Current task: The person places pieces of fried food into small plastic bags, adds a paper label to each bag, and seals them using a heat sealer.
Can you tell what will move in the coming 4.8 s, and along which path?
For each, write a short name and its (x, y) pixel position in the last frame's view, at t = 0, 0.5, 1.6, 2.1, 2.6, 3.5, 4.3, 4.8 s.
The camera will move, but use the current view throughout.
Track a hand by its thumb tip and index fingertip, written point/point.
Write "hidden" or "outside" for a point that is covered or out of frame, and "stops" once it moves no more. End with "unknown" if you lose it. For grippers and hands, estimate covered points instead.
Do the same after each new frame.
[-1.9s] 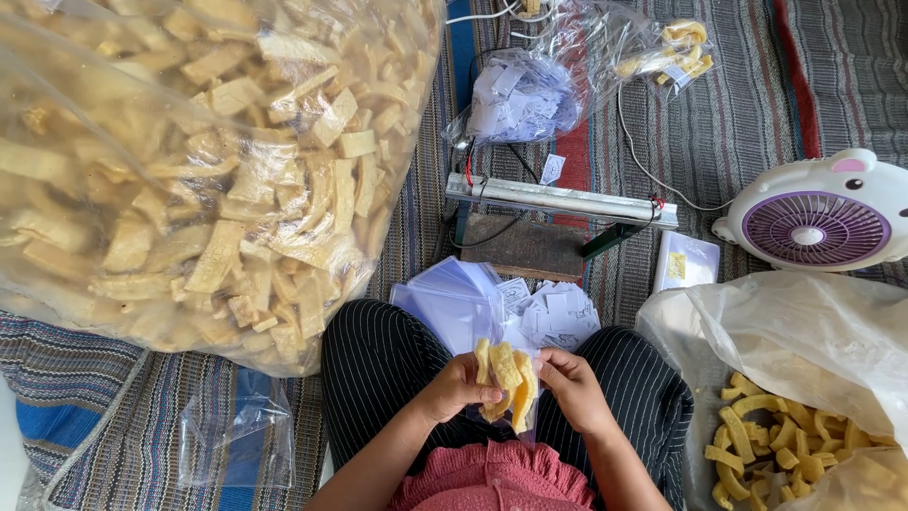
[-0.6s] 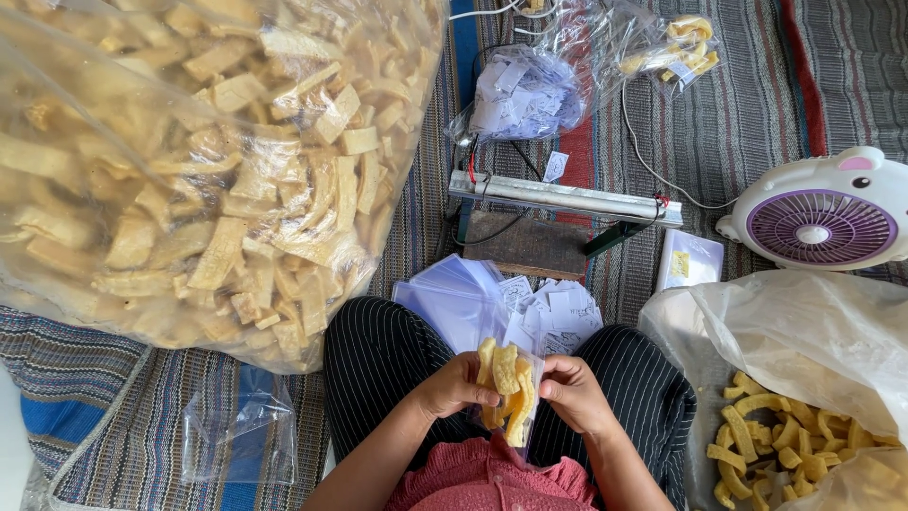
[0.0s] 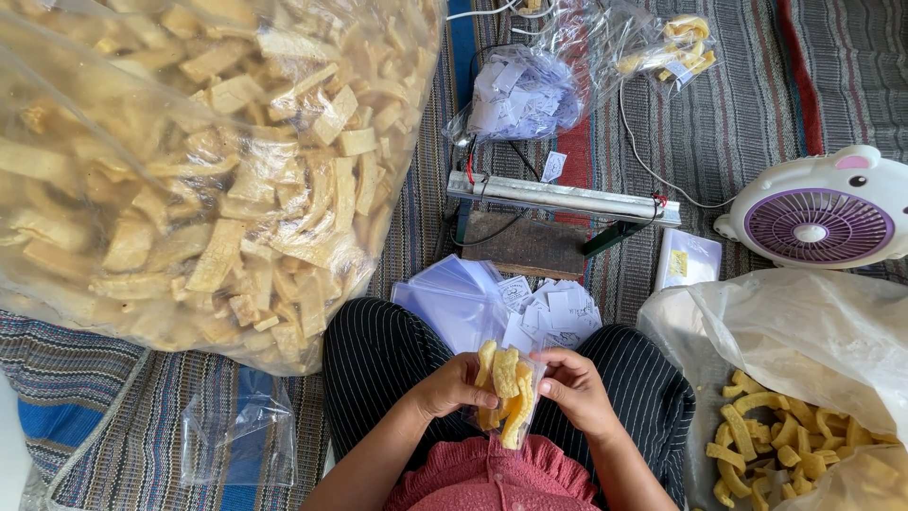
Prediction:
small clear bag of fried food: (508, 392) (507, 383) (504, 383) (502, 382) (503, 379) (504, 371) (518, 380) (515, 377)
white paper label: (536, 376) hidden (535, 384) (533, 380) (528, 376) (534, 358) (586, 339) (588, 347)
left hand: (498, 402)/(506, 387) (500, 395)/(511, 376) (494, 391)/(507, 370) (492, 390)/(504, 369) (492, 386)/(497, 372) (497, 382)/(506, 362) (514, 396)/(516, 369) (508, 397)/(512, 355)
right hand: (540, 385)/(533, 358) (562, 371)/(544, 352) (546, 387)/(542, 362) (536, 388)/(533, 362) (538, 384)/(540, 365) (537, 368)/(539, 362) (600, 349)/(601, 347) (606, 361)/(606, 356)

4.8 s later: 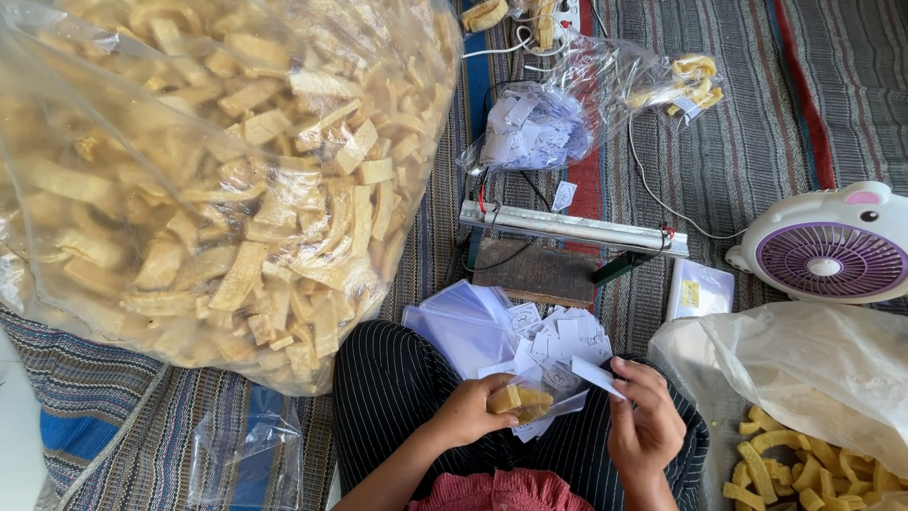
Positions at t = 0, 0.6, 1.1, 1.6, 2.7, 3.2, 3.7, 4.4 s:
small clear bag of fried food: (525, 405) (526, 406) (524, 404) (524, 403) (523, 400) (524, 406) (521, 411) (532, 375)
white paper label: (597, 376) (559, 389) (558, 387) (561, 381) (554, 392) (541, 398) (541, 397) (539, 390)
left hand: (518, 425)/(521, 383) (519, 432)/(522, 393) (517, 426)/(520, 390) (517, 425)/(519, 388) (516, 420)/(516, 381) (510, 430)/(519, 391) (512, 432)/(522, 393) (527, 402)/(530, 355)
right hand: (616, 391)/(615, 386) (584, 395)/(578, 393) (581, 392)/(576, 385) (583, 383)/(579, 376) (579, 392)/(573, 394) (555, 414)/(555, 423) (545, 424)/(533, 412) (627, 356)/(621, 343)

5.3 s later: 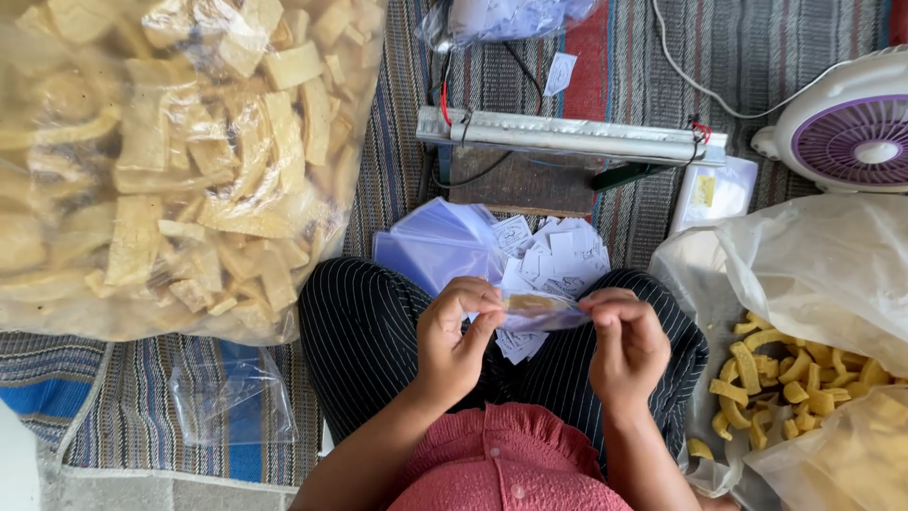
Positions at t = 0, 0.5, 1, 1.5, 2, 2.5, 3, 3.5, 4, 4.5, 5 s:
small clear bag of fried food: (538, 308) (537, 311) (541, 324) (537, 302) (544, 280) (525, 235) (516, 228) (515, 226) (514, 225) (514, 226) (507, 227)
white paper label: (539, 319) (540, 327) (540, 336) (539, 309) (547, 280) (531, 226) (521, 217) (520, 215) (519, 215) (519, 217) (510, 218)
left hand: (499, 307)/(498, 314) (506, 320)/(504, 308) (498, 319)/(505, 329) (512, 308)/(523, 297) (521, 230)/(515, 230) (487, 163)/(482, 172) (476, 155)/(470, 162) (475, 153)/(469, 161) (474, 151)/(468, 160) (472, 155)/(467, 164) (463, 157)/(458, 165)
right hand: (603, 309)/(592, 313) (585, 320)/(586, 318) (602, 325)/(591, 329) (564, 311)/(568, 299) (589, 235)/(597, 243) (584, 176)/(582, 185) (572, 168)/(571, 176) (571, 166)/(570, 174) (572, 165)/(571, 175) (571, 167)/(571, 176) (561, 163)/(561, 171)

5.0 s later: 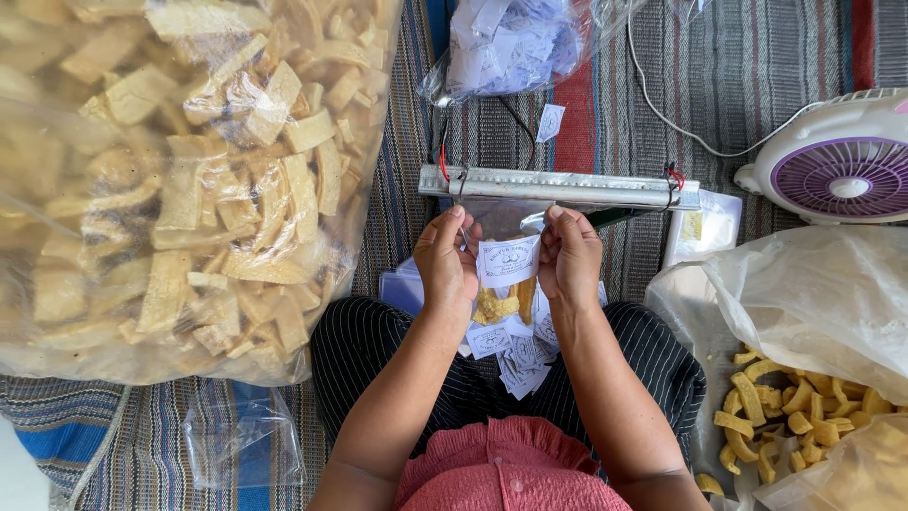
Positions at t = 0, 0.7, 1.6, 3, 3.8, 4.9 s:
small clear bag of fried food: (505, 270) (503, 363) (503, 374) stops
left hand: (463, 208)/(459, 215) (497, 341)/(494, 343) (495, 351)/(493, 353) (501, 362)/(494, 328) (498, 366)/(491, 366) (503, 374)/(499, 372)
right hand: (553, 210)/(553, 217) (521, 358)/(522, 350) (520, 365)/(517, 353) (517, 369)/(517, 364) (516, 371)/(517, 369) (512, 378)/(517, 376)

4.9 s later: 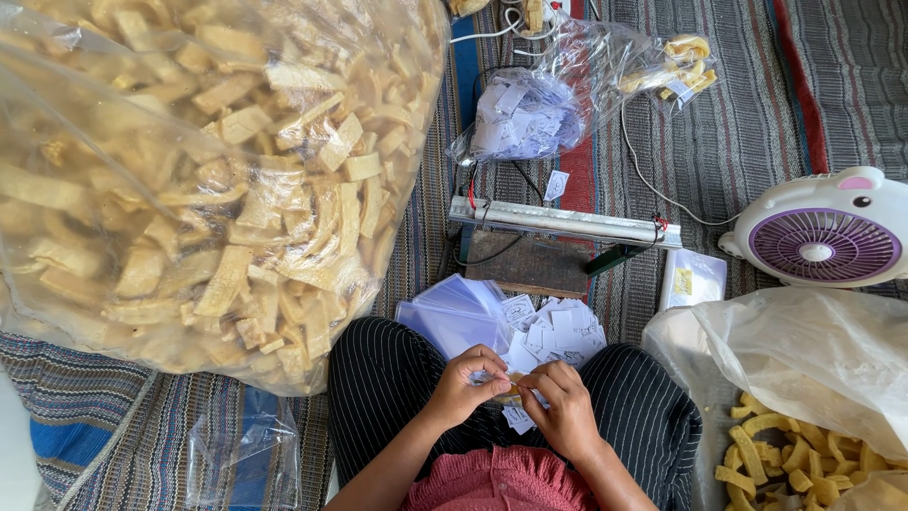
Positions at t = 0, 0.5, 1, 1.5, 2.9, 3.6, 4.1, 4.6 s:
small clear bag of fried food: (512, 389) (511, 388) (511, 388) (516, 390) (545, 411) (786, 179) (800, 105) (703, 80)
white paper label: hidden hidden hidden hidden (556, 426) (797, 164) (816, 70) (708, 64)
left hand: (511, 384)/(506, 381) (510, 384)/(505, 382) (509, 381)/(504, 379) (503, 373)/(514, 374) (573, 437)/(561, 368) unknown
right hand: (519, 387)/(523, 386) (519, 387)/(521, 385) (520, 385)/(520, 382) (540, 385)/(541, 381) (542, 448)/(575, 390) (808, 223)/(788, 201) (889, 210)/(831, 186) (569, 383)/(562, 357)

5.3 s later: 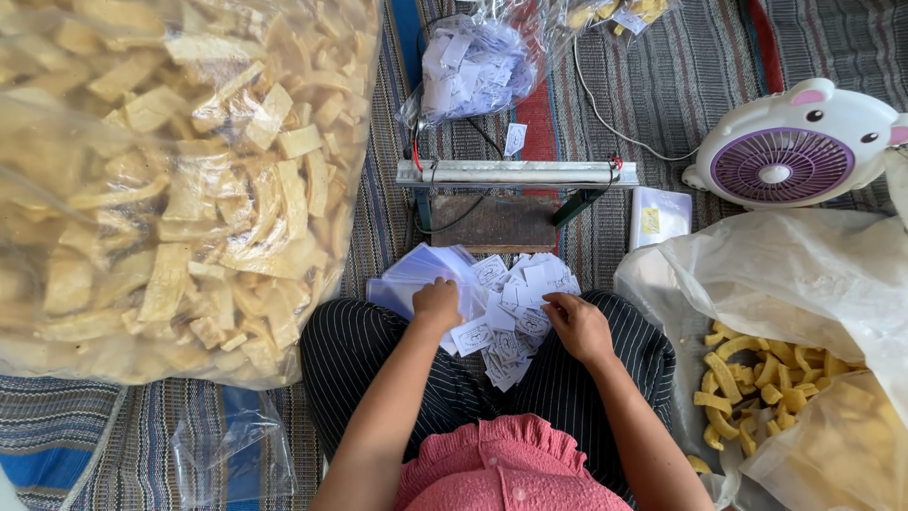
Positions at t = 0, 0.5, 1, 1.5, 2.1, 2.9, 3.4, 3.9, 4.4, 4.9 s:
empty small clear plastic bag: (428, 295) (436, 294) (431, 290) (442, 315) (476, 366) (505, 377) (513, 373) (499, 373) (493, 369) (476, 368)
handful of yellow fried food pieces: hidden hidden hidden hidden (739, 376) (739, 376) (750, 378) (745, 374) (730, 370) (718, 372)
left hand: (462, 321)/(450, 293) (456, 315)/(451, 311) (463, 340)/(449, 302) (454, 300)/(448, 302) (475, 294)/(491, 297) (489, 348)/(486, 345) (498, 349)/(494, 345) (485, 342)/(484, 336) (475, 336)/(474, 326) (474, 337)/(472, 332)
right hand: (548, 303)/(546, 296) (544, 303)/(542, 296) (545, 304)/(541, 296) (544, 305)/(542, 297) (501, 320)/(515, 277) (689, 345)/(722, 331) (703, 381)/(746, 357) (704, 393)/(711, 382) (709, 383)/(723, 367) (710, 388)/(721, 374)

